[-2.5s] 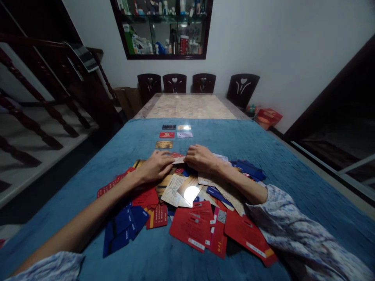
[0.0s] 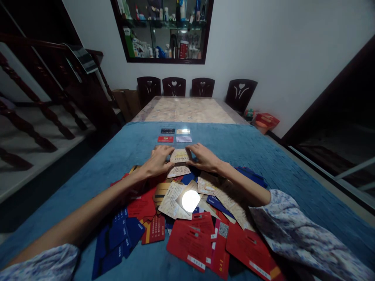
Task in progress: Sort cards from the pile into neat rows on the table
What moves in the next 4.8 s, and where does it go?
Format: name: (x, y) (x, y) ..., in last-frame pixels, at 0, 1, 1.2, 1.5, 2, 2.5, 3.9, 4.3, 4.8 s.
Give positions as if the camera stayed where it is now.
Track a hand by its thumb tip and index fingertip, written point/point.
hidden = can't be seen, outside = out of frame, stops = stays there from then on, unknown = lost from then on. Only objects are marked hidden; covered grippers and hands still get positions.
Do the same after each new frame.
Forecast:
beige printed card: (180, 155) (183, 135) stops
left hand: (173, 163)/(176, 152) (177, 141)/(179, 136) (177, 137)/(179, 134) (178, 135)/(180, 133) (177, 135)/(179, 135) (177, 135)/(179, 135) (167, 137)/(171, 135) (157, 144)/(163, 141) (141, 161)/(146, 158)
right hand: (187, 162)/(184, 152) (190, 141)/(189, 137) (190, 138)/(189, 135) (191, 135)/(190, 133) (190, 135)/(189, 133) (190, 135)/(189, 134) (189, 132)/(186, 130) (179, 136)/(176, 137) (156, 155)/(154, 158)

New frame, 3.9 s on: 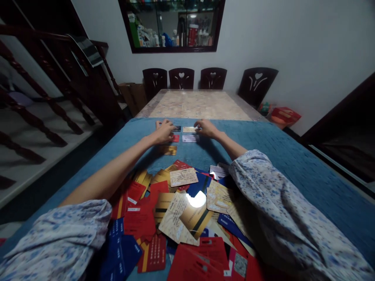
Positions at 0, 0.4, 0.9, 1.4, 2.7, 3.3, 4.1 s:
left hand: (172, 135)/(176, 133) (160, 144)/(167, 140) (141, 163)/(148, 160) (116, 200)/(130, 172) (142, 184)/(143, 178) (138, 179)/(145, 177) (138, 179)/(142, 181)
right hand: (197, 130)/(193, 127) (185, 135)/(182, 136) (159, 158)/(156, 161) (134, 191)/(130, 187) (151, 173)/(149, 173) (154, 172)/(150, 172) (152, 171)/(148, 170)

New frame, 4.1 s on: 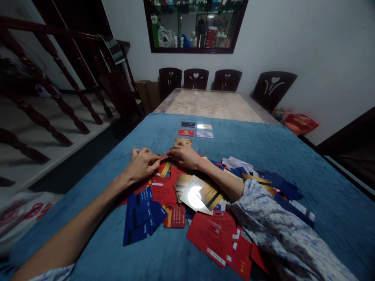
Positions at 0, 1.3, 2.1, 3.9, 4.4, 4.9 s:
red card with light text: (163, 158) (164, 152) (166, 145) (205, 143) stops
left hand: (160, 161)/(162, 164) (157, 157)/(160, 148) (158, 153)/(161, 140) (196, 148)/(197, 145) stops
right hand: (171, 157)/(166, 157) (175, 153)/(167, 146) (176, 149)/(169, 138) (210, 148)/(208, 144) stops

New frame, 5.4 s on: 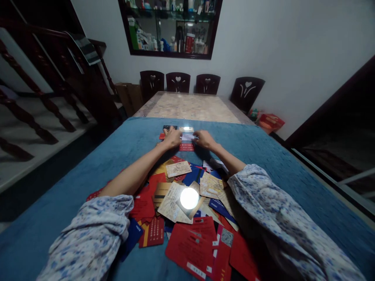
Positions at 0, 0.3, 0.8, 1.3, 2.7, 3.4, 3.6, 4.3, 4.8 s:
left hand: (179, 140)/(182, 139) (178, 140)/(181, 139) (178, 140)/(181, 139) (185, 142)/(189, 143) (220, 180)/(224, 179) (217, 178)/(213, 178) (216, 180)/(209, 178) (215, 182)/(209, 182) (216, 182)/(211, 184)
right hand: (194, 140)/(192, 136) (194, 141)/(192, 139) (194, 140)/(191, 137) (211, 143)/(206, 142) (227, 169)/(221, 167) (229, 182)/(220, 171) (228, 181)/(221, 171) (231, 182)/(228, 180) (231, 178)/(233, 182)

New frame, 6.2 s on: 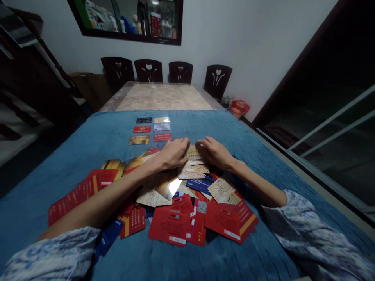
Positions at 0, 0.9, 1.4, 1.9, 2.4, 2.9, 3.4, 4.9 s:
beige printed card: (194, 152) (187, 144) (176, 134) (167, 126) (164, 120) stops
left hand: (186, 155)/(188, 150) (179, 152)/(179, 146) (170, 142)/(169, 139) (163, 132)/(161, 131) (159, 126)/(158, 125) (157, 125)/(157, 125) (158, 126)/(157, 125) (175, 133)/(179, 130)
right hand: (202, 147)/(195, 146) (193, 152)/(189, 142) (182, 142)/(182, 138) (176, 132)/(175, 129) (172, 124)/(171, 123) (169, 123)/(167, 122) (169, 123)/(167, 122) (194, 132)/(189, 131)

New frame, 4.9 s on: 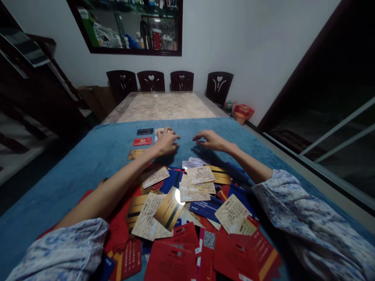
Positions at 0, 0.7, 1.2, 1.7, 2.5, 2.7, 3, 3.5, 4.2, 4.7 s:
gold card with dark stripe: (218, 170) (218, 170) (218, 169) (215, 158) (209, 152) (208, 151) (205, 149) (206, 147) (204, 148) (201, 148)
left hand: (176, 145)/(181, 141) (212, 167)/(213, 165) (214, 167)/(213, 168) (208, 160)/(211, 162) (202, 154)/(208, 152) (200, 153)/(206, 151) (199, 150)/(202, 152) (202, 147)/(208, 147) (196, 146)/(200, 146) (190, 148)/(196, 144)
right hand: (197, 143)/(191, 143) (222, 175)/(217, 167) (218, 174)/(215, 167) (217, 164)/(215, 158) (215, 157)/(210, 152) (215, 158)/(210, 152) (211, 155)/(207, 153) (204, 153)/(200, 150) (209, 147)/(205, 144) (211, 152)/(203, 144)

